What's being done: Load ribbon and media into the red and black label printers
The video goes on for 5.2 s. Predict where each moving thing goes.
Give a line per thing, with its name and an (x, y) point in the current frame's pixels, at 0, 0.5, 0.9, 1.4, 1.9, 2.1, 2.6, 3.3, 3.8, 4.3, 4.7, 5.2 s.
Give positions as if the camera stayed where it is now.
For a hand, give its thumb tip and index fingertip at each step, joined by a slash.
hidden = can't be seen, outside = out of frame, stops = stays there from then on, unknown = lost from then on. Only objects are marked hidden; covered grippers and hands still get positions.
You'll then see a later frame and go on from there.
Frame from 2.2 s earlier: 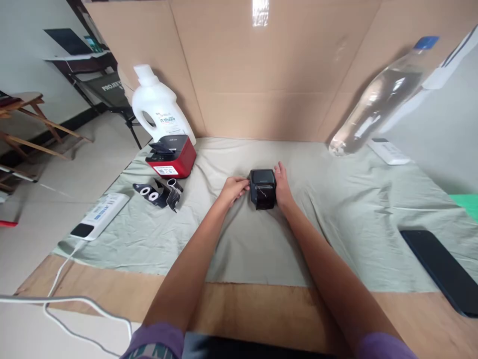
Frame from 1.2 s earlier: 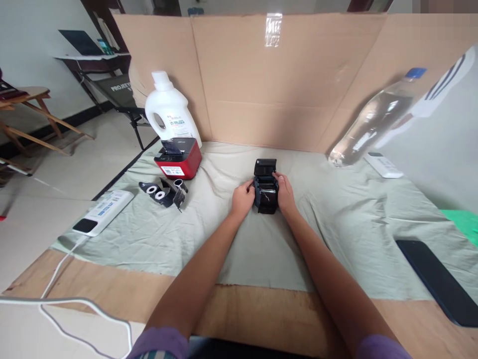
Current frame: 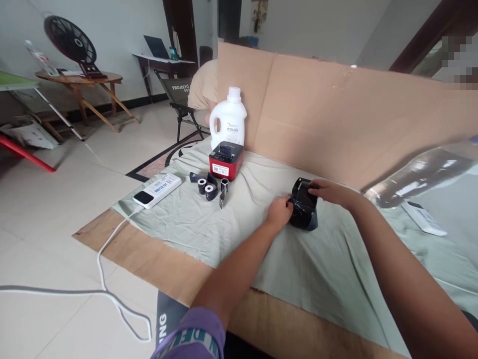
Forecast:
black ribbon roll with long tail: (304, 193) (198, 179) (192, 179) (187, 188) stops
black ribbon roll with white core: (211, 191) (211, 191) (211, 191) (209, 191) (280, 177) (319, 185) (321, 196) (305, 203) (307, 205) hidden hidden hidden
right hand: (307, 192)/(304, 193) (201, 184)/(201, 176) (183, 194)/(181, 188) (207, 194)/(211, 190) (280, 176)/(280, 178) (324, 182)/(319, 185) (328, 197)/(320, 186) (310, 201)/(303, 197) (309, 196)/(309, 188) (311, 198)/(309, 194) (308, 208)/(305, 201) (304, 207)/(304, 197)

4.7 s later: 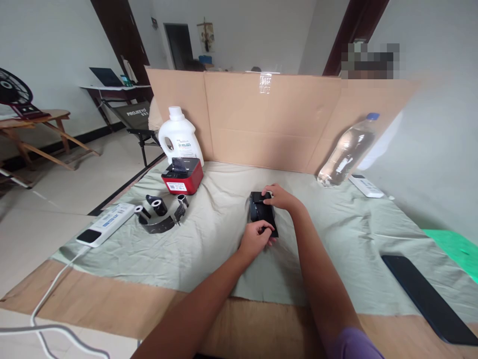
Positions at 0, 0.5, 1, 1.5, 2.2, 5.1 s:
small black label printer: (261, 210) (261, 209) (263, 208) (261, 209) (262, 211) (344, 202)
red label printer with black lid: (183, 177) (183, 177) (183, 177) (183, 177) (183, 177) (213, 180)
left hand: (270, 230)/(273, 231) (271, 231)/(276, 231) (255, 210)/(256, 203) (256, 200)/(250, 193) (256, 205)/(254, 208) unknown

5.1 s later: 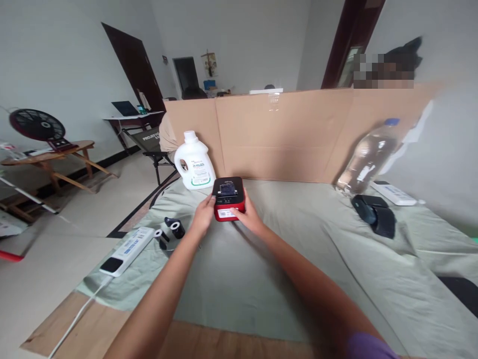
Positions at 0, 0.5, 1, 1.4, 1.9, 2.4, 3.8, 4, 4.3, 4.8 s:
red label printer with black lid: (229, 198) (292, 223) (292, 219) (292, 220) (292, 222) (289, 222) hidden (276, 218) (273, 221) (280, 214)
black ribbon roll with long tail: (161, 236) (161, 236) (161, 236) (161, 236) (161, 236) (161, 236) (161, 236) (161, 236) (165, 225) (227, 208)
slim black ribbon roll with white core: hidden hidden hidden hidden hidden (286, 219) (215, 208) stops
right hand: (230, 209)/(242, 187) (294, 237)/(307, 213) (294, 238)/(307, 214) (295, 238)/(309, 213) (295, 238)/(308, 213) (304, 209)/(294, 210) (208, 207)/(210, 205) (188, 204)/(192, 200) (155, 240)/(158, 238) (233, 215)/(235, 206)

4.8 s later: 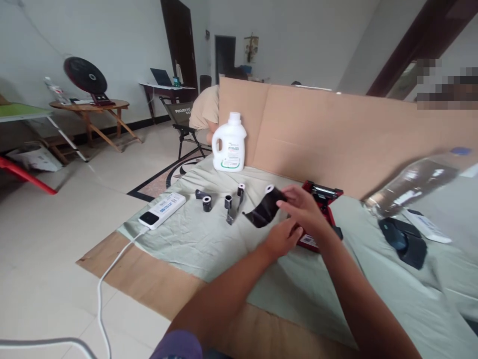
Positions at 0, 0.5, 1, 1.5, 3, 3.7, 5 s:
red label printer with black lid: (320, 214) (311, 221) stops
black ribbon roll with long tail: (273, 195) (320, 215) (316, 218) (322, 223) hidden hidden hidden
left hand: (301, 229)/(305, 220) (299, 228)/(302, 219) (305, 238)/(310, 225) (307, 241)/(318, 240) (303, 228)/(302, 214) (302, 228)/(302, 215) (303, 215)/(300, 211)
right hand: (278, 203)/(279, 196) (324, 216)/(318, 209) (316, 215)/(310, 211) unknown

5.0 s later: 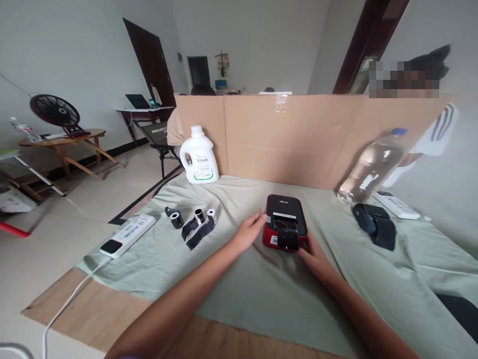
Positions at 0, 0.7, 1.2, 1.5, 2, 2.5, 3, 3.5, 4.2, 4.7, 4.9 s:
small black label printer: (373, 224) (373, 224) (373, 224) (373, 224) (371, 223) (293, 224) (279, 228) stops
red label printer with black lid: (285, 222) (231, 199) (204, 188) stops

